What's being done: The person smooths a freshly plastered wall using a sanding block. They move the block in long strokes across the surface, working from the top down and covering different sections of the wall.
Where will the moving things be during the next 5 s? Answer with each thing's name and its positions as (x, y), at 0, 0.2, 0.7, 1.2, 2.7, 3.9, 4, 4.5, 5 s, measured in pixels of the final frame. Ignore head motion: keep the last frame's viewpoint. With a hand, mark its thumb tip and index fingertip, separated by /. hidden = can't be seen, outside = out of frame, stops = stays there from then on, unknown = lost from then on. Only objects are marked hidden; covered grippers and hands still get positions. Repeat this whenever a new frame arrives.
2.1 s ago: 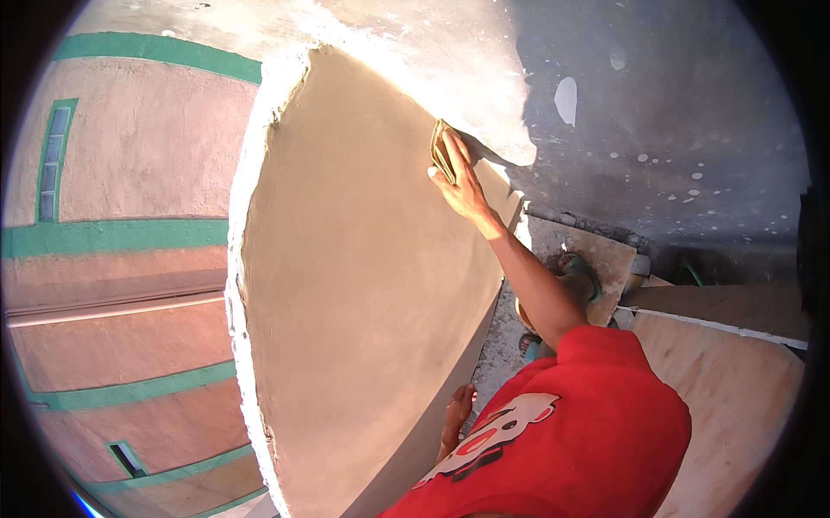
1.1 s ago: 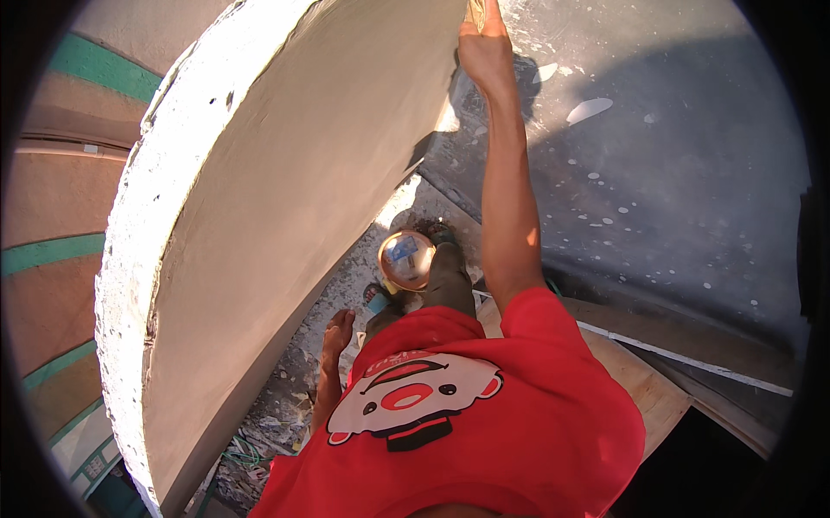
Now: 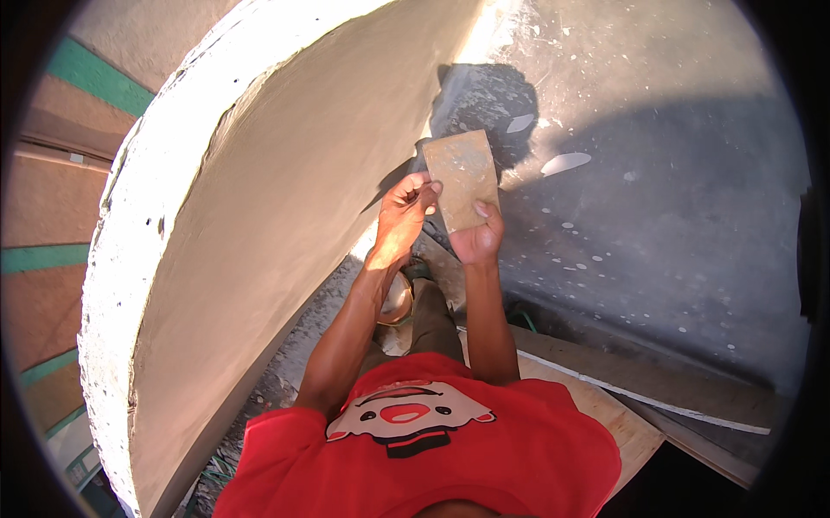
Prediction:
folded brown paper sanding pad: (463, 179) (473, 184) (481, 157) (470, 120) (422, 45) (409, 47) (411, 39) (406, 111) (404, 141)
left hand: (437, 185)/(441, 180) (444, 185)/(448, 179) (452, 166)/(448, 161) (455, 179)/(451, 124) (366, 227)/(358, 182) (327, 333)/(316, 319) (326, 332)/(316, 318) (330, 333)/(322, 323) (343, 310)/(337, 301)
right hand: (483, 205)/(470, 168) (528, 218)/(486, 171) (487, 202)/(480, 144) (454, 155)/(473, 108) (428, 45)/(443, 6) (418, 61)/(434, 27) (419, 47)/(440, 15) (415, 109)/(425, 87) (402, 141)/(420, 124)

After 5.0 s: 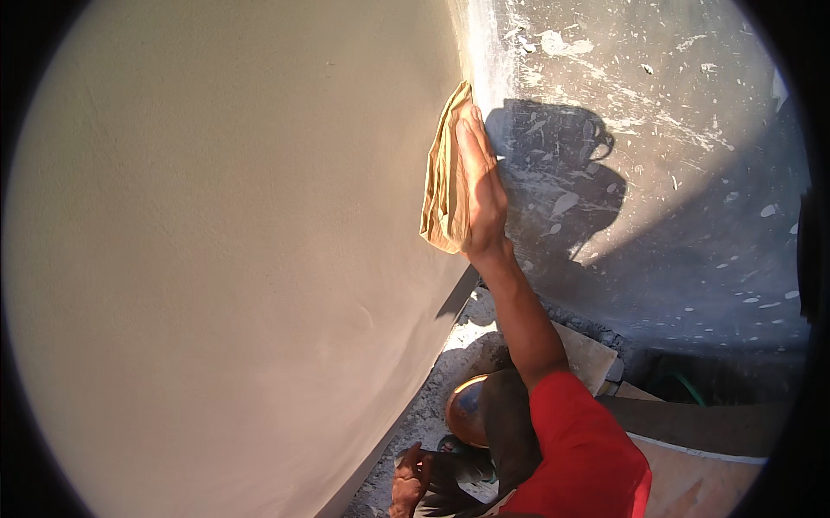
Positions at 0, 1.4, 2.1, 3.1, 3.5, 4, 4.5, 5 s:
folded brown paper sanding pad: (447, 171) (474, 233) hidden (500, 214) (477, 234) (485, 216) (492, 236) (488, 230)
left hand: (429, 458)/(419, 445) (464, 389)/(461, 373) (490, 380)/(490, 367) (493, 379)/(495, 365) (490, 380)/(492, 366) (494, 384)/(496, 369) (484, 382)/(485, 368) (483, 385)/(483, 371)
right hand: (443, 174)/(464, 125) (457, 239)/(483, 208) (453, 200)/(467, 176) (481, 211)/(499, 186) (467, 234)/(485, 215) (478, 210)/(492, 190) (484, 239)/(487, 229) (479, 235)/(489, 216)

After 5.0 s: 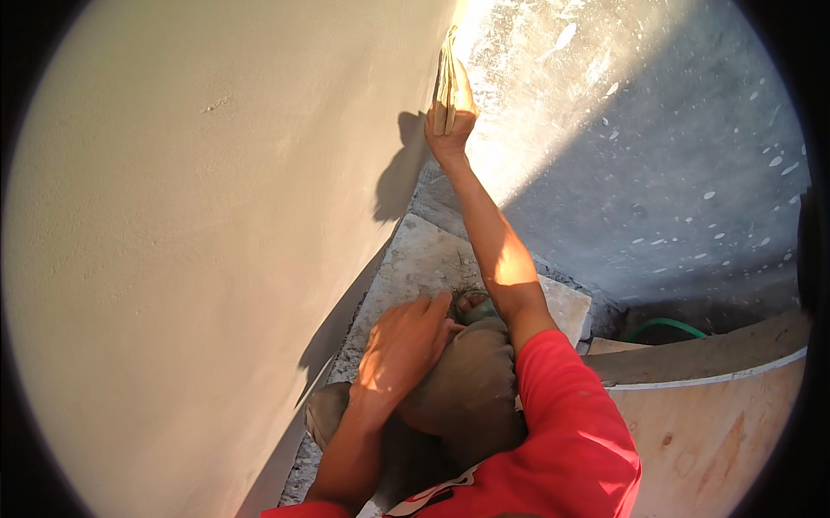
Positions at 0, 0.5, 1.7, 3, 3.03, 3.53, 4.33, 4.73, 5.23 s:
folded brown paper sanding pad: (446, 85) (478, 50) (416, 206) (444, 174) (436, 173) (454, 107) hidden hidden hidden
left hand: (449, 322)/(447, 297) (460, 320)/(460, 297) (450, 313)/(447, 293) (455, 321)/(453, 297) (453, 321)/(452, 297) (469, 317)/(467, 292) (470, 298)/(465, 275) (456, 294)/(452, 271) (454, 293)/(450, 271)
right hand: (432, 93)/(449, 65) (459, 56)/(477, 23) (413, 213)/(426, 187) (432, 181)/(426, 189) (425, 181)/(420, 190) (437, 120)/(435, 120) unknown

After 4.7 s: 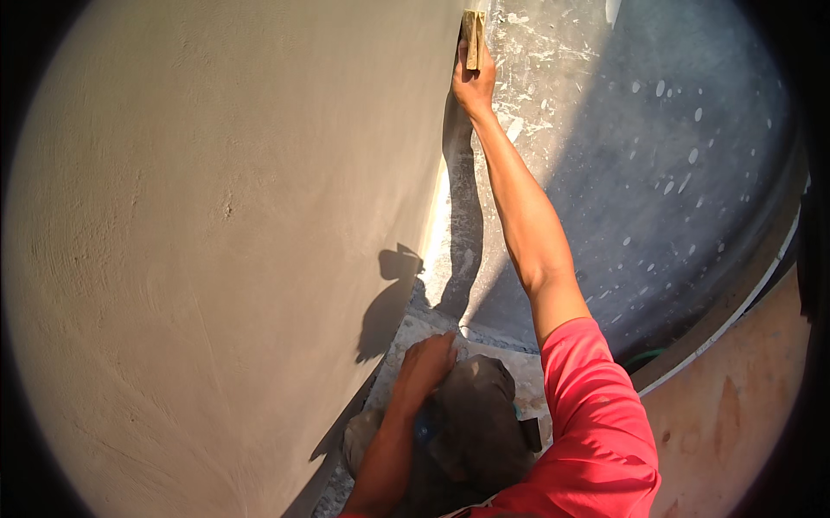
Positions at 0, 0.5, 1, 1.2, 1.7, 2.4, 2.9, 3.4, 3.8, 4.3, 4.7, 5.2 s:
folded brown paper sanding pad: (473, 39) (485, 1) (461, 98) (423, 107) (433, 153) (417, 207) (429, 164) (392, 202) (397, 79) (457, 41) (479, 4) outside
left hand: (456, 351)/(451, 338) (454, 352)/(450, 339) (465, 352)/(460, 339) (464, 352)/(457, 339) (461, 346)/(454, 334) (455, 359)/(450, 350) (452, 367)/(447, 360) (444, 364)/(442, 354) (428, 390)/(426, 373) (429, 462)/(414, 458) outside outside
right hand: (460, 61)/(467, 33) (462, 7)/(467, 2) (445, 95)/(462, 80) (408, 119)/(431, 84) (414, 147)/(439, 109) (398, 210)/(424, 169) (385, 200)/(416, 159) (369, 207)/(406, 149) (378, 108)/(424, 39) (431, 25)/(454, 23) outside outside

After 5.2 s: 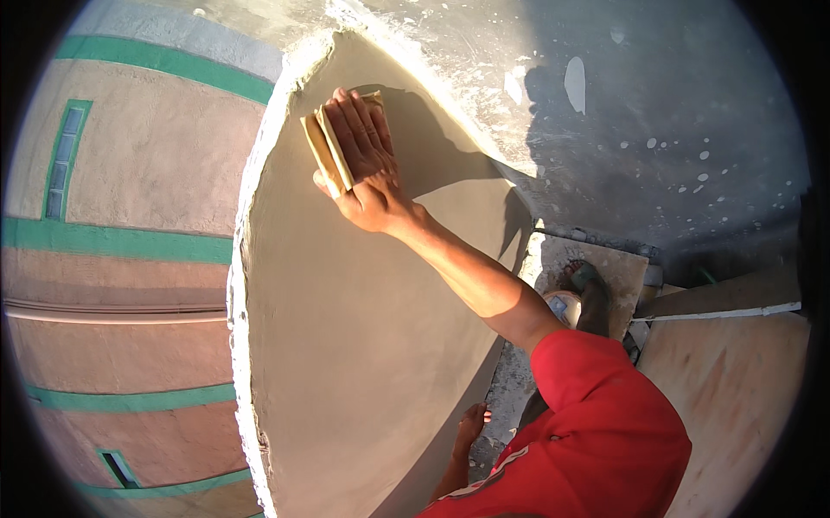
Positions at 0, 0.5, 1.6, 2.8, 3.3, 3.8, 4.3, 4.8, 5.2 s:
folded brown paper sanding pad: (333, 145) (416, 267) (510, 225) (529, 220) (522, 236) (514, 215) (497, 253) (498, 217) (490, 245)
left hand: (484, 404)/(488, 411) (483, 418)/(485, 425) (548, 419)/(539, 407) (563, 399)/(553, 389) (559, 394)/(550, 386) unknown
right hand: (336, 177)/(349, 121) (409, 260)/(433, 225) (501, 232)/(506, 228) (521, 226)/(520, 224) (517, 231)/(518, 225) (510, 224)/(512, 213) (492, 244)/(501, 228) (492, 228)/(500, 210) (486, 240)/(493, 223)

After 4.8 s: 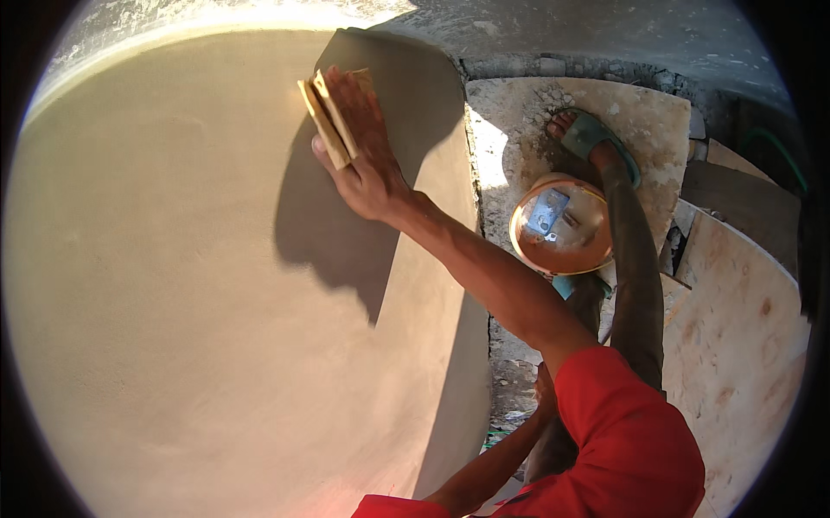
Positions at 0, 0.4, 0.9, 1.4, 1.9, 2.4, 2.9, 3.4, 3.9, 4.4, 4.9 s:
folded brown paper sanding pad: (332, 117) (341, 199) (339, 100) (374, 181) (256, 189) (299, 249) (284, 123) (219, 423) (296, 491) (275, 484) outside
right hand: (326, 153)/(332, 94) (324, 193)/(324, 138) (317, 160)/(321, 101) (356, 182)/(364, 130) (276, 226)/(274, 141) (270, 257)/(261, 182) (251, 184)/(267, 130) (229, 439)/(207, 399) (273, 495)/(263, 459) (253, 499)/(247, 447) outside

